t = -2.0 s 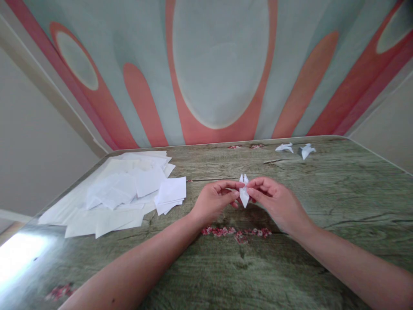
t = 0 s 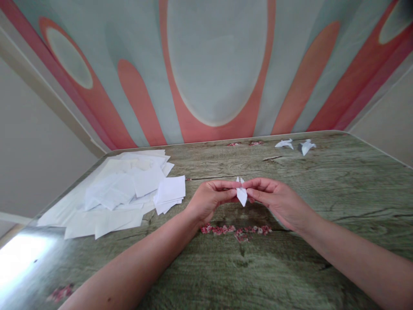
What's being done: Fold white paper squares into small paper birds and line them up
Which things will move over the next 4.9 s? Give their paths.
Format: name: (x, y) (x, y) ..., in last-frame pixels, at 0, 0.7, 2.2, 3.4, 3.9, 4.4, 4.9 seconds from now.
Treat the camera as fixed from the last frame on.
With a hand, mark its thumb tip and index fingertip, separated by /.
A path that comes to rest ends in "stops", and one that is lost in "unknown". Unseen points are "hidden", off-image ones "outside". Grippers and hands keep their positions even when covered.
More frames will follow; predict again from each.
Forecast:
white folded paper bird: (241, 193) (240, 192) (243, 188) (242, 191) (244, 183) (248, 185) (244, 185)

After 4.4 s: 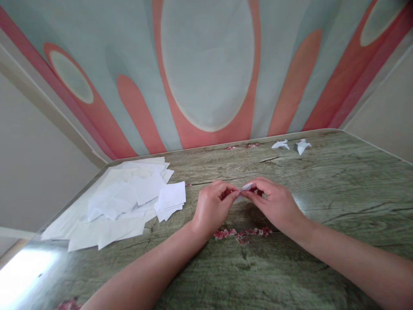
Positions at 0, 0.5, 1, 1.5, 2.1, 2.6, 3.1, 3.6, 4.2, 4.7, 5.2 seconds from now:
white folded paper bird: (245, 188) (242, 189) (242, 186) (242, 181) (241, 184) (242, 185) (238, 190) (238, 197) (237, 200) (238, 207) (238, 209)
left hand: (240, 194)/(240, 195) (241, 191)/(238, 188) (242, 192)/(240, 191) (241, 191)/(237, 191) (242, 190)/(237, 188) (241, 193)/(240, 194) (234, 192)/(235, 190) (235, 197)/(238, 195) (244, 199)/(240, 201) (247, 205)/(241, 209) (246, 207)/(240, 211)
right hand: (243, 193)/(242, 194) (244, 191)/(243, 189) (245, 192)/(244, 190) (246, 189)/(245, 190) (244, 190)/(245, 182) (242, 190)/(243, 194) (242, 195)/(239, 191) (243, 197)/(241, 196) (244, 193)/(240, 189) (246, 203)/(243, 199) (246, 204)/(244, 204)

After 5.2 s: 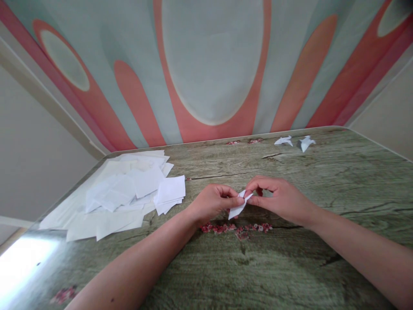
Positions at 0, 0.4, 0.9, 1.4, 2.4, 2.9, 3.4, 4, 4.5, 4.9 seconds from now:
white folded paper bird: (239, 204) (239, 202) (241, 201) (242, 200) (237, 199) (236, 200) (236, 197) (235, 195) (236, 194) (238, 192)
left hand: (247, 202)/(241, 206) (248, 198)/(242, 205) (247, 197)/(239, 200) (248, 198)/(242, 201) (246, 195)/(240, 202) (247, 195)/(242, 199) (245, 193)/(240, 199) stops
right hand: (247, 199)/(245, 200) (247, 197)/(245, 197) (248, 196)/(246, 198) (247, 196)/(245, 194) (249, 192)/(250, 195) (249, 191)/(249, 195) (250, 195)/(247, 197) (246, 195)/(247, 196) stops

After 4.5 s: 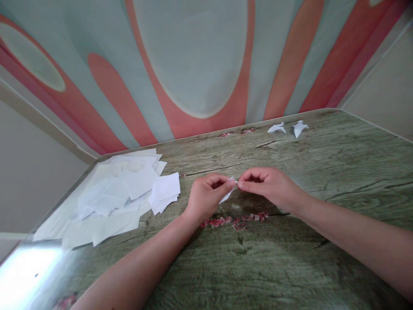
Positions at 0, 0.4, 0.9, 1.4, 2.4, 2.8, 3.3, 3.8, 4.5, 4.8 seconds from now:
white folded paper bird: (229, 188) (231, 185) (229, 191) (236, 188) (232, 193) (233, 197) (232, 202) (231, 202) stops
left hand: (236, 183)/(235, 187) (237, 184)/(234, 189) (239, 188)/(234, 185) (234, 187)/(233, 186) (240, 193)/(237, 194) (241, 196)/(237, 199) (242, 205)/(237, 203) (241, 201)/(234, 202) (239, 197)/(233, 198) (241, 199)/(235, 199)
right hand: (239, 185)/(239, 189) (238, 187)/(240, 191) (239, 184)/(240, 189) (241, 182)/(234, 175) (239, 186)/(234, 185) (241, 193)/(239, 192) (241, 197)/(240, 199) (241, 197)/(242, 203) (241, 191)/(238, 193) (240, 192)/(239, 193)

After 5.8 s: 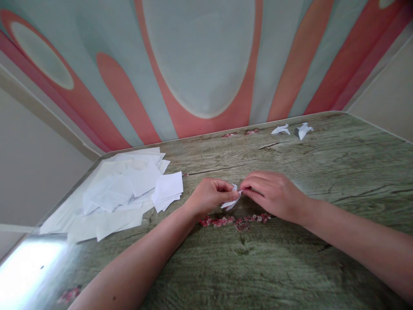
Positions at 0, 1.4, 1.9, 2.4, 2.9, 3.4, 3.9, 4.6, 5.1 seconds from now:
white folded paper bird: (232, 197) (232, 194) (233, 193) (232, 188) (241, 187) (240, 185) (236, 187) stops
left hand: (242, 196)/(236, 200) (241, 191)/(237, 194) (244, 191)/(238, 193) (240, 185)/(236, 188) (238, 187)/(243, 187) (239, 187)/(243, 187) (243, 184)/(240, 185) (240, 179)/(236, 185) (243, 183)/(237, 185)
right hand: (245, 191)/(243, 193) (246, 188)/(243, 190) (248, 189)/(244, 192) (244, 186)/(242, 184) (243, 183)/(243, 191) (242, 186)/(243, 189) (243, 183)/(246, 186) (245, 181)/(243, 181) (244, 180)/(245, 187)

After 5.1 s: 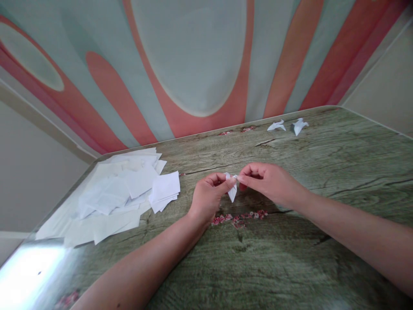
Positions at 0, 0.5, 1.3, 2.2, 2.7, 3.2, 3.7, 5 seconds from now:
white folded paper bird: (232, 186) (233, 189) (233, 189) (234, 185) (235, 192) (229, 172) (237, 185) (236, 187)
left hand: (238, 181)/(232, 183) (242, 184)/(236, 186) (239, 185)/(233, 181) (239, 188)/(235, 185) (236, 184)/(232, 190) (229, 181)/(223, 179) (236, 183)/(233, 186) (241, 186)/(238, 177)
right hand: (239, 178)/(241, 185) (242, 180)/(242, 186) (239, 182)/(239, 186) (238, 183)/(237, 186) (239, 187)/(234, 192) (240, 174)/(236, 178) (238, 180)/(240, 185) (238, 181)/(238, 185)

